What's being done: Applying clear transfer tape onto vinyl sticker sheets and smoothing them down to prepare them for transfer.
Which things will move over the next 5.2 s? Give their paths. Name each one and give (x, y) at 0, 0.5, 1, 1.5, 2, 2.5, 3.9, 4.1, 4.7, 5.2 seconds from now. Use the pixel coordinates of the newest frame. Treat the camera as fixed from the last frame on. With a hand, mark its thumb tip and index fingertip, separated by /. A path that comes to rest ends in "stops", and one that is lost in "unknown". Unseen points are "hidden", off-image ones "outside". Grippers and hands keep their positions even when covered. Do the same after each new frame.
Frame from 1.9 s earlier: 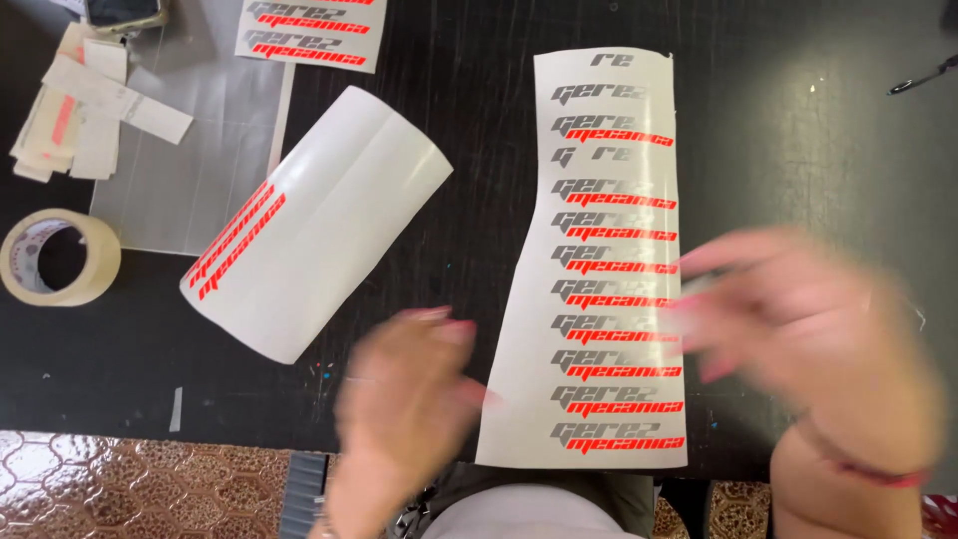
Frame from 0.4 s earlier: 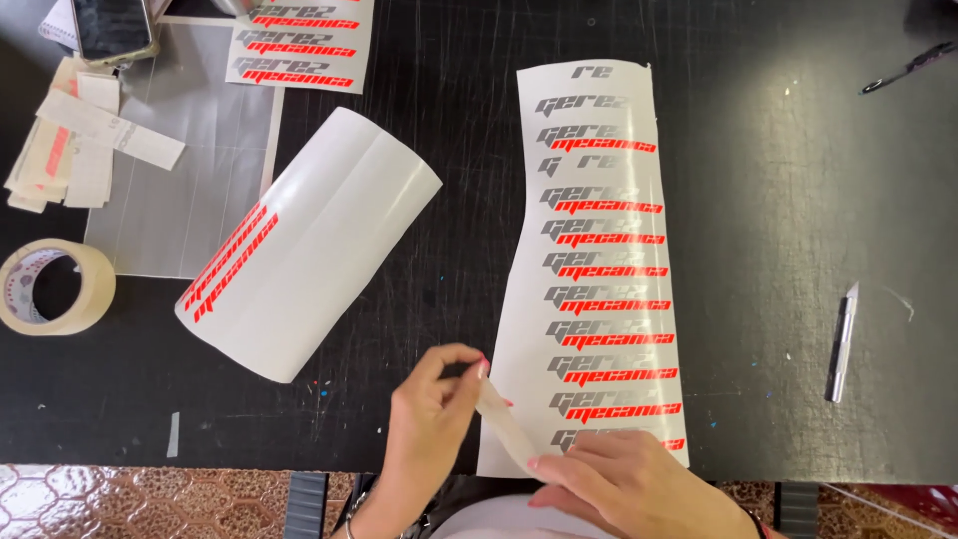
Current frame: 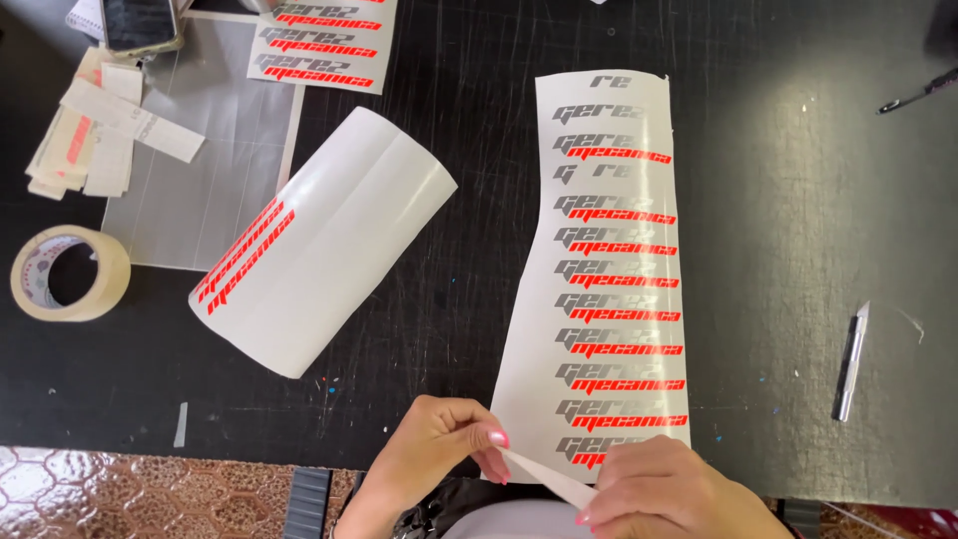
strip of clear transfer tape: (545, 475) (540, 474) (460, 390) (266, 281) (339, 316) (336, 294) (343, 307) (343, 306) stops
curled white sheet with red mecanica stickers: (325, 241) (325, 241) (325, 241) (325, 241) (391, 297) (401, 289) (404, 290) (405, 289) stops
left hand: (507, 428)/(508, 447) (484, 445)/(464, 481) (399, 428)/(383, 385) (240, 325)/(216, 321) (301, 359)/(294, 361) (286, 338)/(284, 343) (297, 356)/(297, 353) stops
right hand: (600, 533)/(588, 519) (616, 522)/(595, 494) (536, 368)/(516, 348) (290, 242)/(313, 229) (364, 275)/(384, 267) (373, 252)/(392, 250) (383, 267)/(397, 267) (386, 267)/(400, 267) (396, 270)/(404, 267) (396, 270)/(405, 265)

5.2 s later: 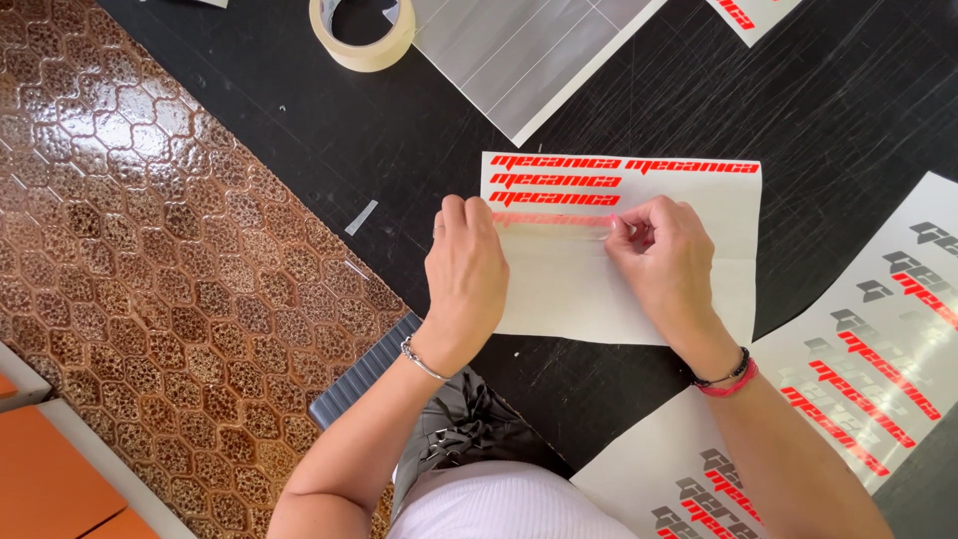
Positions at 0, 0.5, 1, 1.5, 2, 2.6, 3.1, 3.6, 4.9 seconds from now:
left hand: (477, 231)/(480, 230) (465, 239)/(471, 230) (494, 263)/(500, 226) (585, 293)/(534, 222) (610, 283)/(566, 208) (644, 280)/(619, 212) (587, 310)/(566, 213) (517, 296)/(481, 215) (604, 303)/(610, 245)
right hand: (615, 225)/(629, 228) (620, 223)/(631, 226) (619, 222)/(629, 226) (619, 223)/(629, 225) (623, 223)/(632, 226) (632, 221)/(652, 226) (632, 219)/(648, 224) (629, 219)/(648, 224) (620, 225)/(639, 230)

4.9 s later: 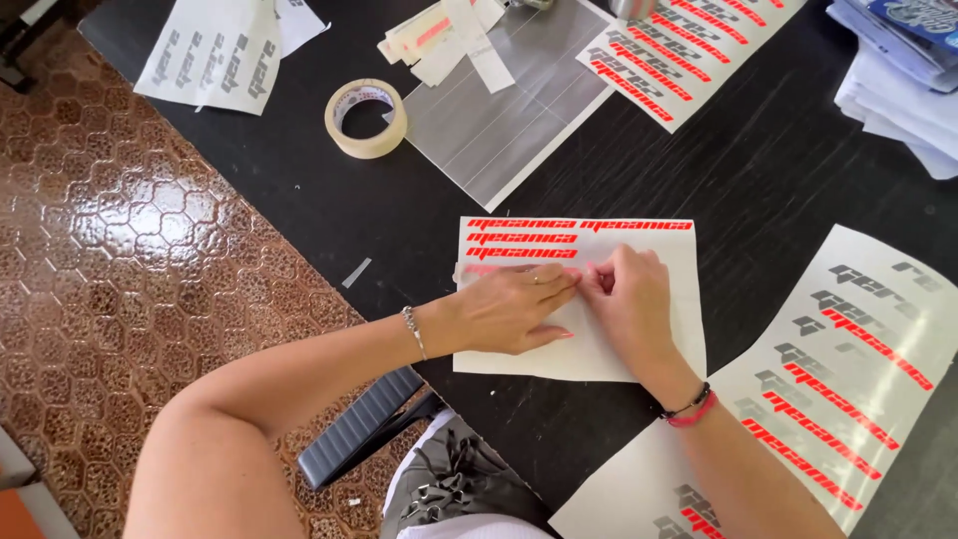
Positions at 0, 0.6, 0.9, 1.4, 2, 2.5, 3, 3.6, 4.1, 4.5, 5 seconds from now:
strip of clear transfer tape: (521, 273) (544, 274) (569, 270) (529, 273) (552, 276) (567, 278) (544, 274) (531, 274) (531, 272) (528, 270) (539, 277)
left hand: (572, 336)/(575, 287) (532, 330)/(538, 284) (566, 325)/(574, 284) (474, 312)/(476, 282) (537, 318)/(549, 287) (567, 315)/(579, 283) (522, 307)/(535, 282) (483, 304)/(498, 281) (480, 304)/(492, 286) (482, 303)/(492, 286) (502, 308)/(517, 286)
right hand: (587, 273)/(604, 277) (593, 270)/(607, 275) (591, 271)/(606, 276) (595, 271)/(607, 275) (593, 272)/(607, 276) (593, 270)/(608, 277) (594, 269)/(609, 274) (771, 407)/(794, 417) unknown

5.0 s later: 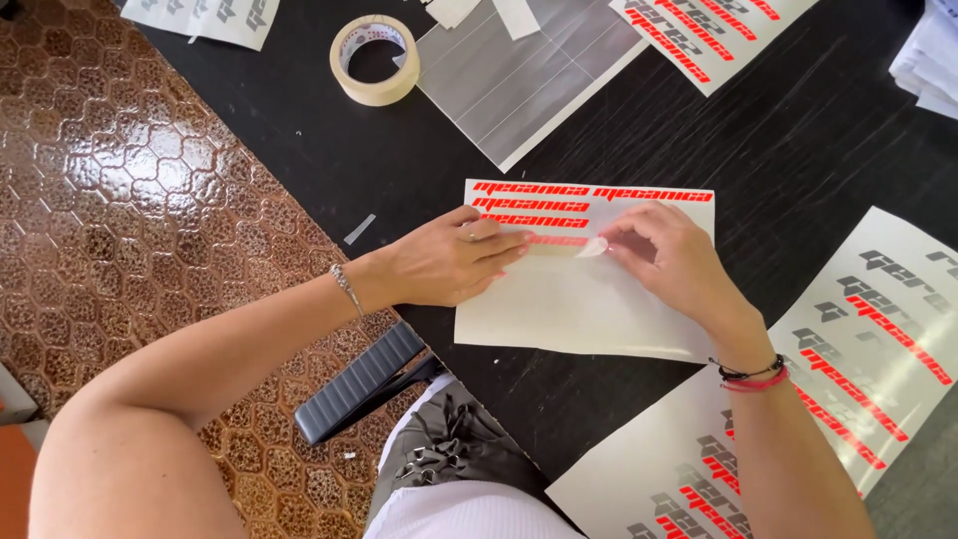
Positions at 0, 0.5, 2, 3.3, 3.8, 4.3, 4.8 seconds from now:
strip of clear transfer tape: (548, 244) (586, 236) (589, 241) (587, 239) (580, 246) (554, 241) (540, 240)
left hand: (507, 274)/(524, 252) (563, 284)/(578, 257) (568, 293)/(587, 258) (577, 288)/(590, 254) (563, 284)/(577, 253) (508, 276)/(535, 247) (478, 277)/(487, 248)

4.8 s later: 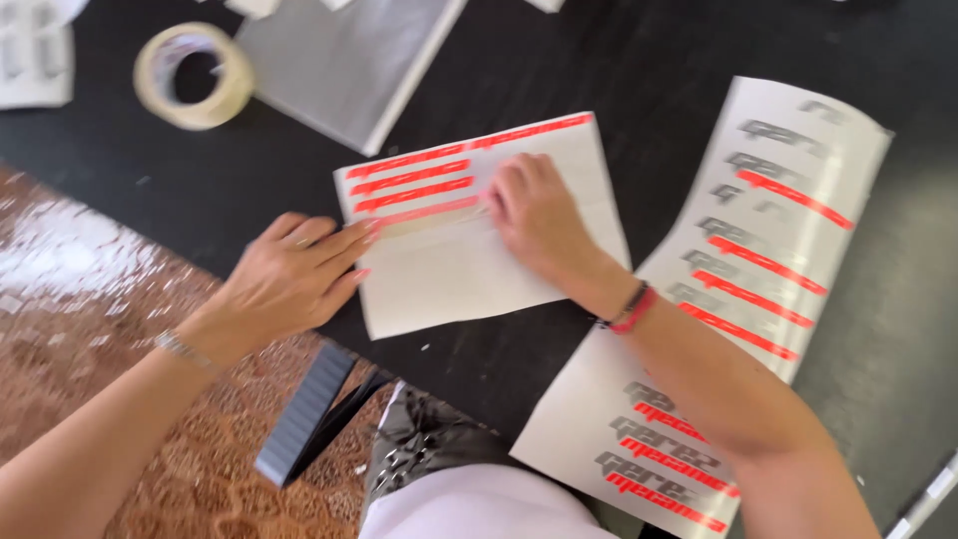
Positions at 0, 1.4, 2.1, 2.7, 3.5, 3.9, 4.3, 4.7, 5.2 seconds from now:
strip of clear transfer tape: (425, 216) (417, 215) (417, 228) (486, 199) outside outside (940, 245) (902, 158) (826, 174)
curled white sheet with red mecanica stickers: (482, 226) (491, 223) (494, 223) (491, 222) (448, 202) stops
long white sheet of grey and red gerez mecanica stickers: (730, 310) (730, 310) (730, 310) (730, 310) (730, 310) (730, 310) (730, 310) (730, 310) (730, 358)
left hand: (369, 274)/(372, 241) (397, 267)/(387, 237) (391, 268)/(380, 242) (373, 258)/(366, 245) (767, 230)/(766, 231) outside (838, 249)/(836, 224) (816, 114)/(772, 139) (753, 138)/(722, 151)
right hand: (488, 193)/(500, 197) (487, 184)/(496, 192) (477, 217)/(488, 224) (573, 170)/(565, 177) outside outside outside (664, 380)/(764, 309) (701, 520)/(724, 417)

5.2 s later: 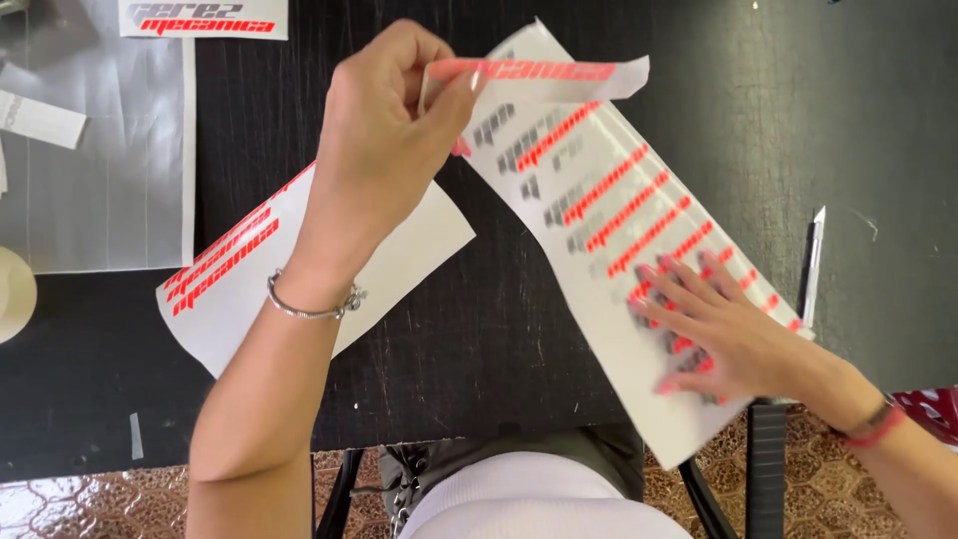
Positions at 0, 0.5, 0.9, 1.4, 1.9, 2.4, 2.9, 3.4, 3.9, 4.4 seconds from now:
strip of clear transfer tape: (539, 78) (584, 150) (568, 194) (555, 121) stops
left hand: (469, 77)/(448, 104) (546, 187)/(540, 205) (520, 235)/(517, 237) (501, 167)/(502, 177) (501, 162)/(492, 180) (498, 162)/(492, 181) stops
right hand: (660, 389)/(630, 298) (648, 157)/(640, 138) (620, 153)/(624, 157) (602, 66)/(615, 85) (594, 71)/(606, 85) stops

